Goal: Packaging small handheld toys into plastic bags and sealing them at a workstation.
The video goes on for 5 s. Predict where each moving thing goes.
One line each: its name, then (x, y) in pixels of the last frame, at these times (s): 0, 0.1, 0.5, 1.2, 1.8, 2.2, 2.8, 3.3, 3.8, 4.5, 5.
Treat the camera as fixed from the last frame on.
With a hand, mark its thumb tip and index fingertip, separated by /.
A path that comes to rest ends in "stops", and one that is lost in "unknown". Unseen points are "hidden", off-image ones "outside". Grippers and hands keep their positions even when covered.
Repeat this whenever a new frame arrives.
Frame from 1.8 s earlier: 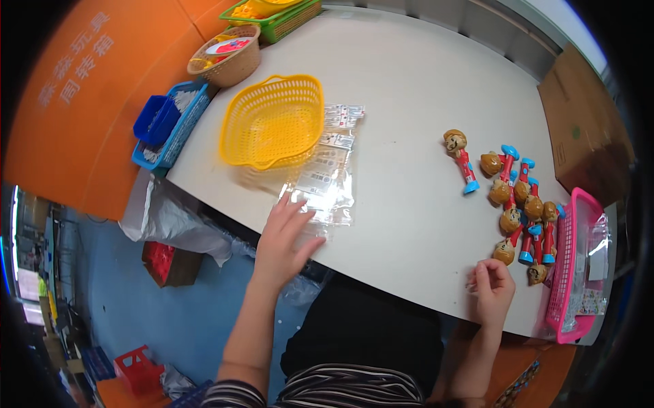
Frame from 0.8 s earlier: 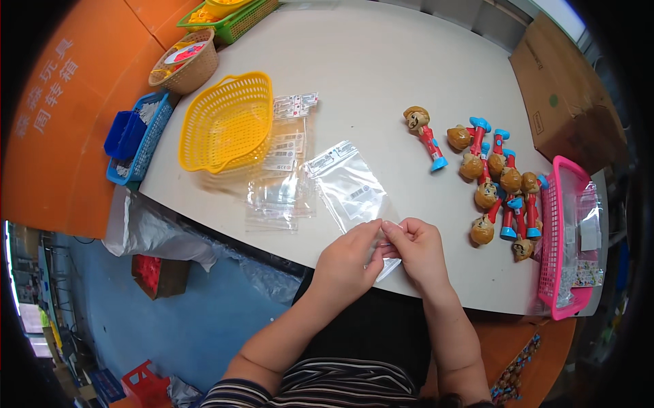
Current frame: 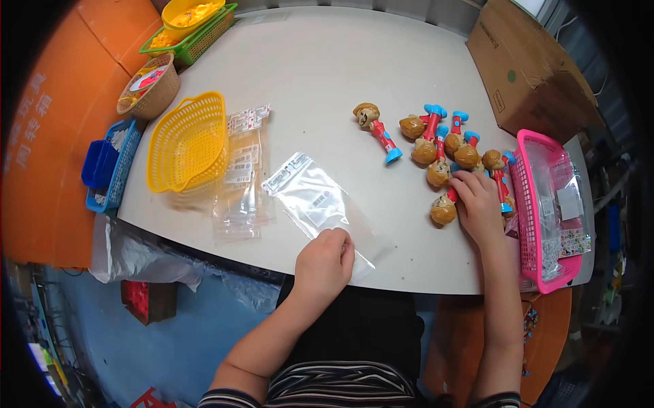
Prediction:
toy with brown head, red handle and blue base: (449, 200) (461, 188) (390, 254) (388, 247) (381, 253) (378, 235) (332, 224) (311, 219) (315, 204) (330, 204) (345, 207)
clear plastic bag with printed header and label: (322, 209) (315, 210) (316, 209) (304, 219) (332, 189) (364, 205) (319, 212) (309, 213) (317, 206) (329, 199) (342, 204)
left hand: (350, 246)/(347, 244) (347, 246)/(343, 245) (353, 242)/(347, 238) (354, 237)/(347, 237) (374, 241)/(369, 234) (377, 257)/(371, 253) (358, 265)/(353, 263) (339, 262)/(333, 250) (345, 246)/(346, 234) (324, 217)/(295, 192) (339, 216)/(346, 203)
right hand: (463, 195)/(456, 179) (461, 200)/(461, 183) (409, 264)/(407, 254) (395, 264)/(400, 250) (389, 271)/(394, 246) (387, 273)/(386, 262) (367, 260)/(367, 240) (355, 260)/(357, 250) (362, 262)/(363, 258) (337, 248)/(352, 229) (362, 247)/(357, 236)

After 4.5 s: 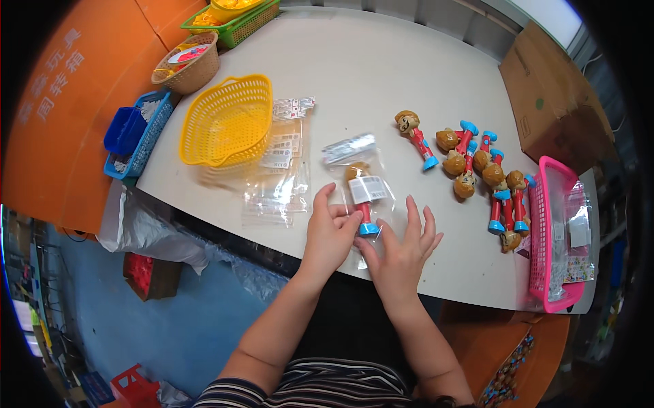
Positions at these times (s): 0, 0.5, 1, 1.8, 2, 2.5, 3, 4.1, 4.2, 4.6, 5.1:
toy with brown head, red handle and blue base: (363, 201) (378, 205) (372, 205) (359, 206) (352, 200) stops
clear plastic bag with printed header and label: (364, 196) (376, 201) (371, 196) (357, 203) (353, 200) (351, 198) (354, 199) (359, 200) (359, 200) (358, 201) (354, 197)
left hand: (357, 212)/(330, 185) (373, 213)/(379, 202) (375, 199)/(381, 193) (365, 213)/(339, 191) (355, 209)/(311, 179) (385, 262)/(385, 254) (378, 273)/(378, 267) (206, 154)/(211, 160) (203, 135)/(207, 140) (255, 154)/(243, 128) (352, 285)/(366, 258)
right hand: (365, 244)/(382, 227) (391, 245)/(387, 235) (391, 247)/(388, 236) (382, 245)/(388, 250) (385, 254)/(392, 244) (394, 244)/(387, 249) (396, 239)/(392, 245) (395, 243)/(391, 249) (394, 243)/(390, 249) (404, 250)/(398, 251) (401, 255)/(394, 249)

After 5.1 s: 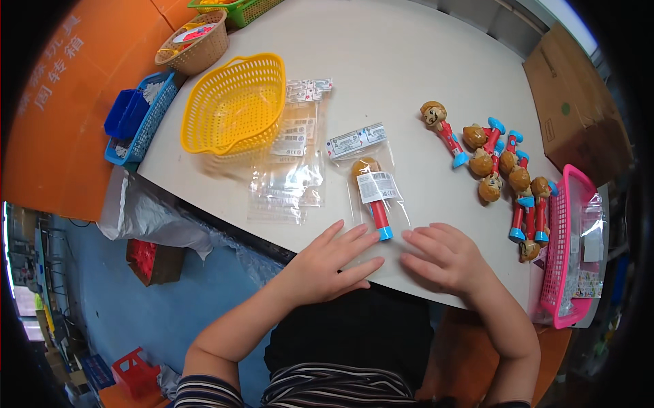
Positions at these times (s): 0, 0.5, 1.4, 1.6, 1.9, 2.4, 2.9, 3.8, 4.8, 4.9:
toy with brown head, red handle and blue base: (374, 198) (372, 206) (376, 202) (377, 205) (382, 207) (385, 208) (371, 258) hidden (290, 290) (296, 291)
clear plastic bag with printed header and label: (373, 193) (371, 199) (374, 197) (377, 199) (381, 202) (384, 204) (375, 250) hidden (281, 283) (286, 285)
left hand: (365, 288)/(383, 262) (352, 278)/(353, 268) (368, 264)/(369, 258) (364, 259)/(364, 257) (361, 260)/(355, 245) (367, 256)/(355, 224) (346, 288)/(343, 261) (289, 242)/(285, 234) (288, 293)/(273, 266) (278, 289)/(272, 259)
right hand: (419, 260)/(413, 254) (411, 268)/(412, 260) (420, 250)/(412, 251) (418, 251)/(412, 253) (416, 256)/(420, 251) (412, 257)/(410, 251) (387, 306)/(386, 308) (431, 280)/(426, 285) (324, 307)/(315, 304) (332, 305)/(318, 308)

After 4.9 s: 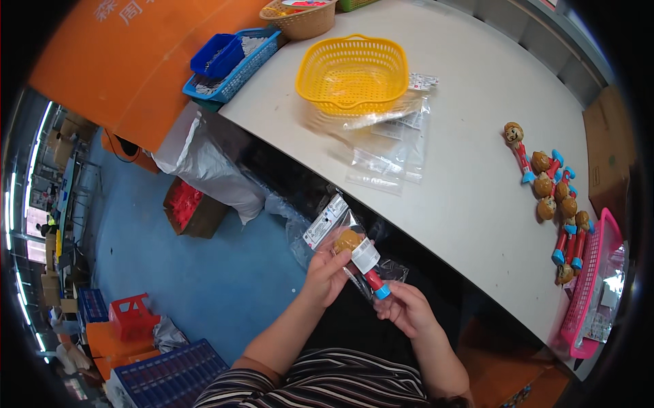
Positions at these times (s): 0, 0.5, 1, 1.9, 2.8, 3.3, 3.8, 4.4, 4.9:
toy with brown head, red handle and blue base: (363, 263) (370, 262) (373, 267) (344, 245) hidden hidden hidden hidden hidden
clear plastic bag with printed header and label: (355, 255) (362, 253) (360, 253) (342, 238) hidden hidden hidden hidden hidden
clear plastic bag with printed header and label: hidden hidden hidden hidden hidden (400, 129) (444, 155) (445, 171) (440, 175)
left hand: (349, 255)/(346, 227) (348, 256)/(351, 222) (331, 244)/(369, 211) (337, 228)/(336, 212) (326, 205)/(339, 202) (351, 194)/(346, 176) (456, 204)/(454, 194) (467, 230)/(468, 208) (453, 222)/(457, 214)
right hand: (393, 284)/(377, 286) (382, 297)/(390, 279) (381, 298)/(391, 279) (380, 274)/(371, 269) (388, 290)/(384, 285) (446, 287)/(439, 283) (475, 243)/(463, 235) (471, 207)/(465, 218) (508, 182)/(517, 186)

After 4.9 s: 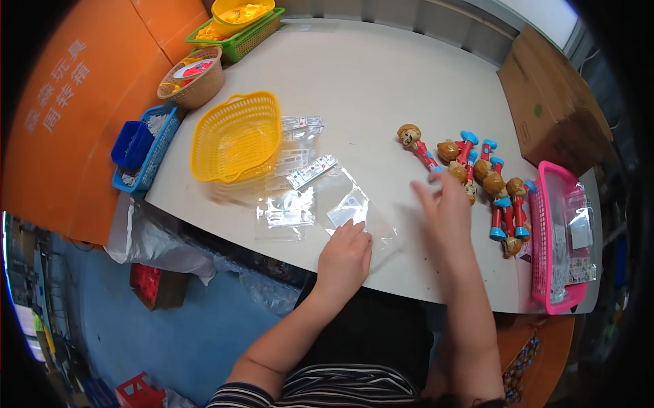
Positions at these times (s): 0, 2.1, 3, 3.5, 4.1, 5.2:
toy with brown head, red handle and blue base: (420, 149) (412, 250) (390, 254) (408, 250) (418, 236) (394, 237)
clear plastic bag with printed header and label: (342, 207) (371, 199) (356, 187) (380, 195) (402, 200) (394, 236)
left hand: (370, 245)/(371, 237) (399, 241)/(408, 223) (389, 227)/(392, 217) (400, 246)/(405, 240) (419, 261)/(425, 253) (392, 282)/(406, 258)
right hand: (418, 188)/(430, 187) (425, 275)/(427, 267) (405, 284)/(412, 269) (416, 285)/(426, 270) (434, 270)/(438, 269) (406, 278)/(413, 267)

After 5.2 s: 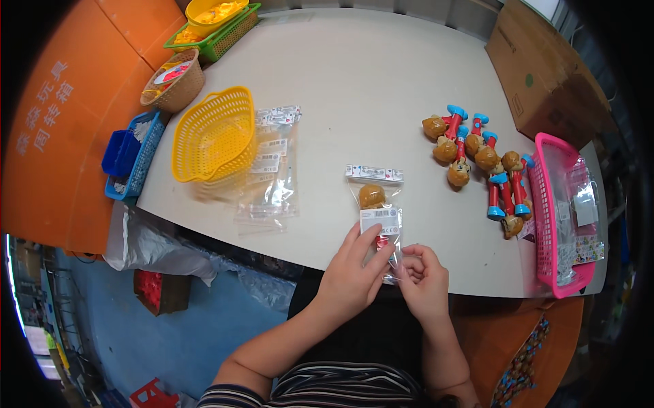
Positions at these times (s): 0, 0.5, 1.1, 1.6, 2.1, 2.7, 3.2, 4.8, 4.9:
toy with brown head, red handle and blue base: (378, 222) (379, 219) (379, 221) (385, 220) (391, 216) (392, 218) (392, 221) (385, 222) (386, 220)
clear plastic bag with printed header and label: (377, 221) (382, 221) (383, 220) (390, 216) (393, 219) (396, 218) (396, 218) (387, 222) (388, 221)
thin clear adhesive backing strip: hidden hidden hidden hidden hidden hidden hidden (361, 291) (348, 284)
left hand: (379, 271)/(391, 244) (378, 270)/(388, 245) (400, 295)/(407, 282) (395, 294)/(401, 284) (383, 306)/(384, 297) (404, 293)/(409, 280) (407, 297)/(416, 282) (345, 303)/(340, 301) (325, 288)/(320, 287)
right hand: (396, 265)/(402, 253) (402, 280)/(411, 262) (413, 283)/(406, 275) (410, 280)/(403, 276) (419, 271)/(413, 268) (425, 273)/(419, 269) (421, 278)/(416, 273) (422, 267)/(424, 261) (424, 267)/(427, 262)

